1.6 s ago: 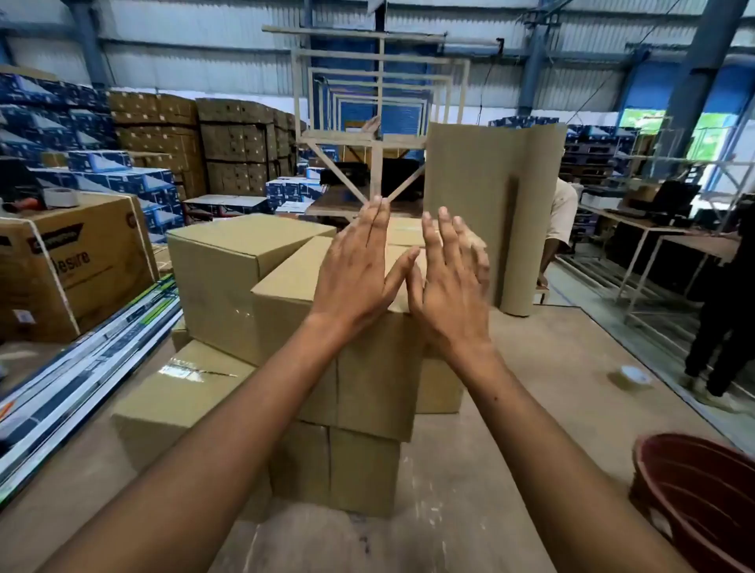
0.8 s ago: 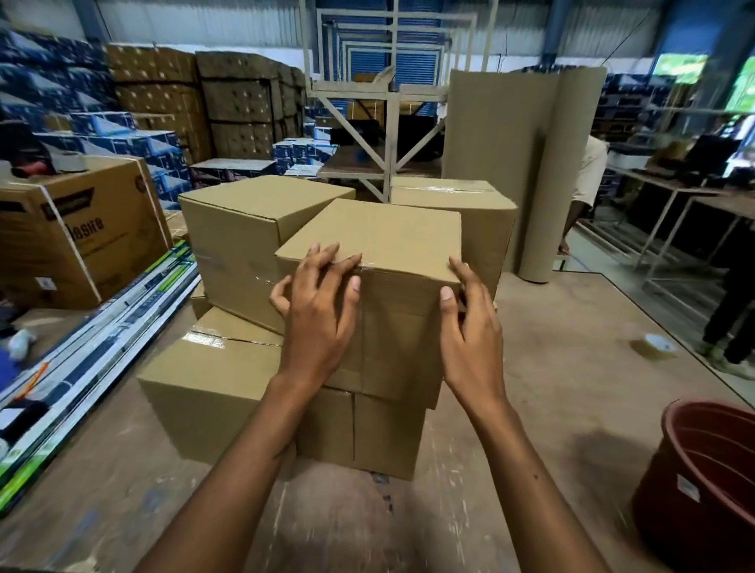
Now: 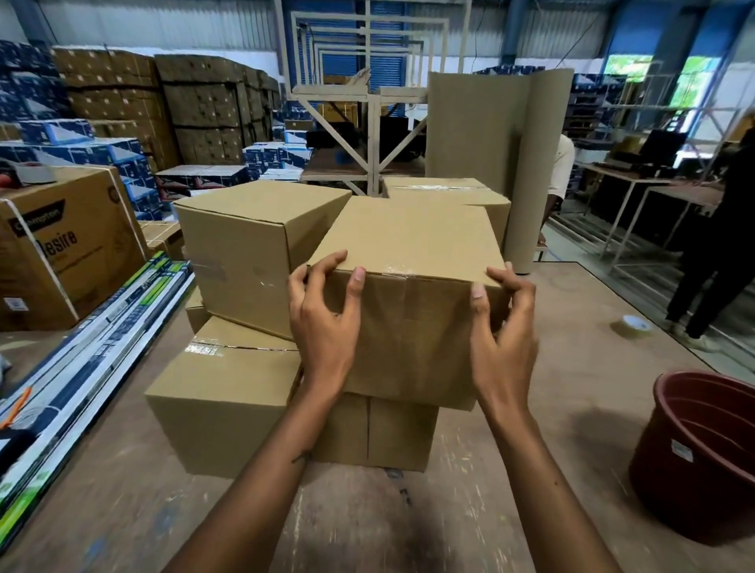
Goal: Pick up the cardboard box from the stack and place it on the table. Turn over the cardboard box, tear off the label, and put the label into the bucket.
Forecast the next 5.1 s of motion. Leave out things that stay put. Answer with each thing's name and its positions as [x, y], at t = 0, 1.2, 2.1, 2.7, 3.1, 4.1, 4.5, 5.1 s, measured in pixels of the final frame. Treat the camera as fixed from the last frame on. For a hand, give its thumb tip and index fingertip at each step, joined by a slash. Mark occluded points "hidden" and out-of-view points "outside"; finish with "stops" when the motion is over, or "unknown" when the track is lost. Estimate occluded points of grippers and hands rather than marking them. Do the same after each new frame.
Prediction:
taped brown cardboard box: [410, 295] [588, 436] [573, 431] [573, 428] [580, 415] [569, 441] [580, 442] [567, 441]
left hand: [356, 268]/[343, 253] [539, 419]/[504, 399] [553, 408]/[532, 377] [541, 421]/[518, 386] [542, 410]/[485, 375] [528, 455]/[479, 441] [541, 439]/[512, 403] [545, 406]/[501, 375]
right hand: [482, 284]/[495, 268] [687, 463]/[689, 442] [585, 426]/[590, 397] [599, 434]/[616, 407] [612, 438]/[672, 416] [626, 495]/[649, 485] [632, 449]/[642, 434] [612, 431]/[627, 411]

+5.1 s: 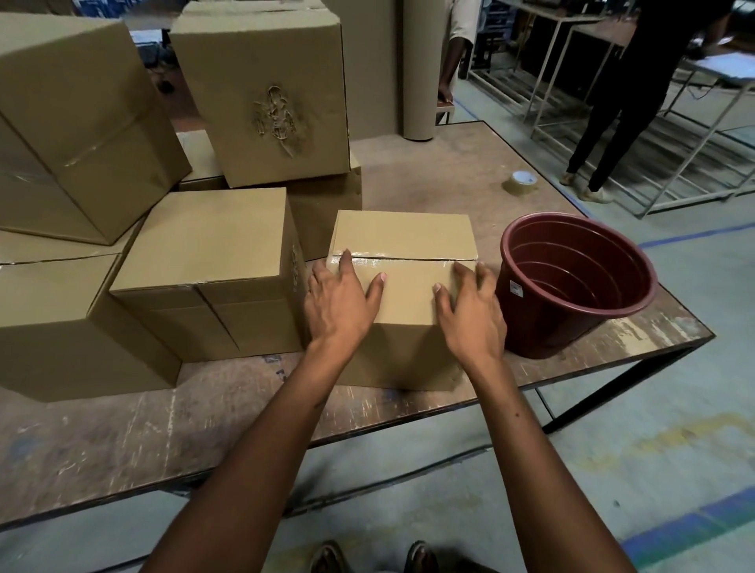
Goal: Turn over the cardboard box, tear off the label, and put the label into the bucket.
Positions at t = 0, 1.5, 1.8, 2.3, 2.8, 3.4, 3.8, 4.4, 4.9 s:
taped brown cardboard box: [401, 298] [393, 291] [395, 297] [395, 293] [396, 291] [392, 288] [389, 314] [390, 310] [397, 278]
white barcode label with blue back: hidden [397, 224] [397, 224] [397, 224] [398, 223] [393, 239] [391, 286] [393, 279] [401, 291]
left hand: [380, 268]/[341, 245] [374, 342]/[306, 318] [364, 302]/[308, 274] [392, 264]/[364, 238] [396, 271]/[336, 241] [390, 325]/[328, 273] [389, 319]/[336, 248] [394, 308]/[354, 239] [382, 295]/[368, 257]
right hand: [441, 281]/[460, 260] [428, 357]/[447, 352] [449, 311]/[469, 307] [410, 272]/[424, 249] [414, 286]/[425, 265] [405, 326]/[418, 286] [410, 316]/[434, 277] [408, 295]/[429, 246] [412, 299]/[432, 265]

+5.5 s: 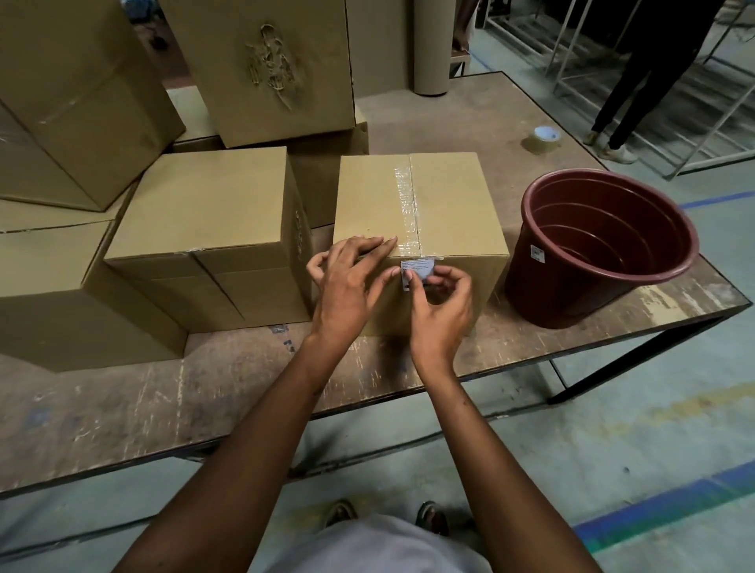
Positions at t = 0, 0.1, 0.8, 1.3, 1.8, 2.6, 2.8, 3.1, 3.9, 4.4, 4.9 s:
white barcode label with blue back: [418, 273] [418, 273] [417, 273] [417, 275] [412, 280] [421, 282] [424, 279] [421, 277] [429, 267] [441, 233] [444, 244]
left hand: [390, 263]/[388, 234] [390, 264]/[388, 235] [393, 262]/[389, 235] [396, 275]/[389, 235] [386, 272]/[382, 235] [399, 264]/[401, 236] [400, 266]/[403, 238] [399, 264]/[405, 236] [402, 269]/[404, 237] [416, 260]/[398, 232] [414, 258]/[404, 234]
right hand: [413, 270]/[439, 267] [415, 270]/[436, 270] [417, 271]/[436, 273] [418, 272]/[437, 273] [421, 273]/[428, 276] [426, 264]/[424, 269] [427, 266]/[428, 270] [428, 260]/[433, 266] [419, 284]/[420, 251] [439, 225]/[444, 228] [443, 241]/[446, 221]

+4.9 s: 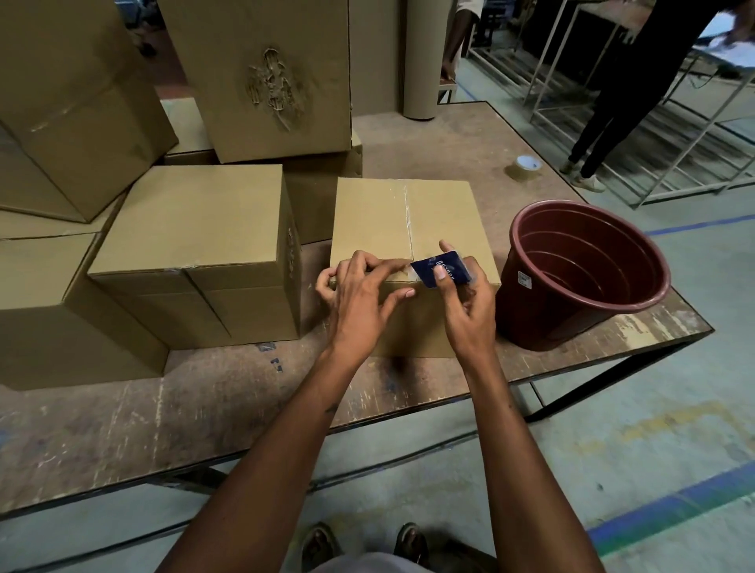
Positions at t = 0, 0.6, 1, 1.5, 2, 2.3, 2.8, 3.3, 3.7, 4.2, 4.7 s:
white barcode label with blue back: [441, 269] [435, 257] [441, 247] [451, 246] [471, 245] [450, 261] [415, 257] [439, 239] [538, 223] [599, 251] [557, 278]
left hand: [410, 282]/[401, 258] [409, 288]/[401, 270] [407, 288]/[403, 274] [407, 287]/[405, 272] [410, 284]/[404, 269] [401, 240]/[400, 256] [413, 231]/[411, 246] [422, 234]/[423, 237] [519, 225]/[518, 217] [573, 248]/[583, 241] [552, 230]/[562, 226]
right hand: [440, 266]/[442, 247] [436, 251]/[447, 257] [443, 239]/[449, 254] [455, 232]/[455, 244] [471, 234]/[472, 238] [448, 261]/[441, 245] [440, 271]/[436, 249] [450, 250]/[457, 239] [547, 235]/[547, 228] [611, 257]/[615, 251] [569, 270]/[563, 269]

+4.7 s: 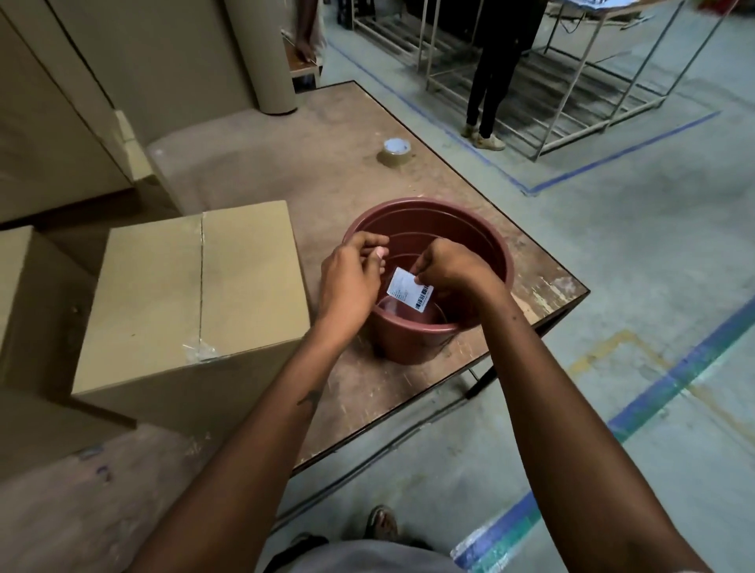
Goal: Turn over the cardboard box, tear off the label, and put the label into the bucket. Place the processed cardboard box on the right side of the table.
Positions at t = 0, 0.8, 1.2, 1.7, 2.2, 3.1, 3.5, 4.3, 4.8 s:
taped brown cardboard box: [198, 319] [198, 319] [204, 318] [210, 324] [204, 330] [184, 305] [186, 287] [199, 286] [190, 337]
left hand: [376, 246]/[386, 238] [275, 263]/[285, 250] [164, 384]/[159, 338] [159, 370]/[159, 335] [138, 334]/[146, 302] [109, 309]/[73, 262] [128, 312]/[78, 266] [172, 340]/[141, 277] [103, 283]/[100, 254]
right hand: [420, 277]/[413, 278] [300, 320]/[299, 277] [193, 371]/[192, 332] [207, 420]/[205, 371] [221, 365]/[221, 312] [198, 284]/[217, 224] [237, 297]/[251, 250] [223, 316]/[247, 266] [219, 271]/[219, 240]

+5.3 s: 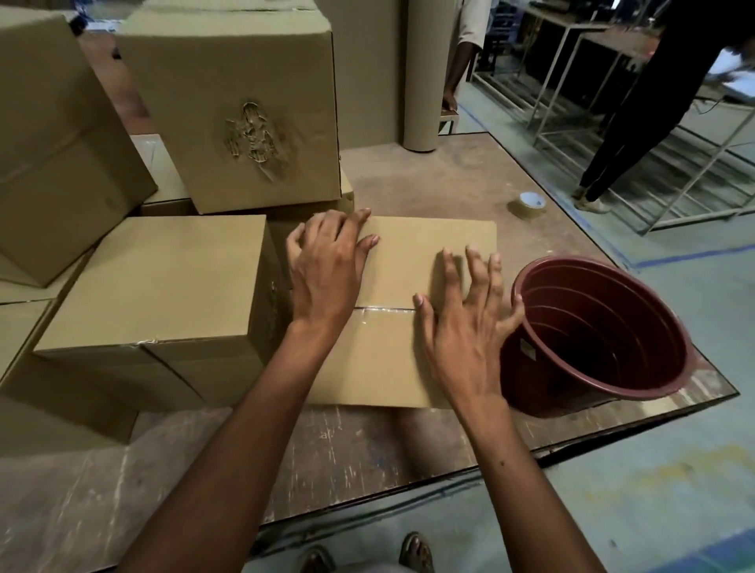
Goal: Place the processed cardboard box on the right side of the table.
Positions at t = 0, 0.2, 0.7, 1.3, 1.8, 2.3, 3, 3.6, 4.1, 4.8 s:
taped brown cardboard box: [401, 310] [400, 281] [400, 297] [402, 299] [405, 313] [413, 301] [421, 292] [382, 291] [384, 304] [394, 301]
left hand: [370, 233]/[357, 211] [376, 279]/[361, 248] [379, 323]/[365, 274] [369, 346]/[328, 294] [339, 301]/[299, 268] [337, 286]/[324, 250] [333, 292]/[319, 295] [344, 307]/[283, 280] [354, 318]/[308, 279] [359, 344]/[329, 277]
right hand: [427, 290]/[457, 248] [414, 313]/[434, 281] [401, 320]/[430, 277] [422, 349]/[457, 301] [446, 329]/[485, 294] [454, 296]/[489, 257] [477, 299]/[504, 266] [455, 294]/[474, 263] [407, 323]/[437, 287] [405, 348]/[422, 299]

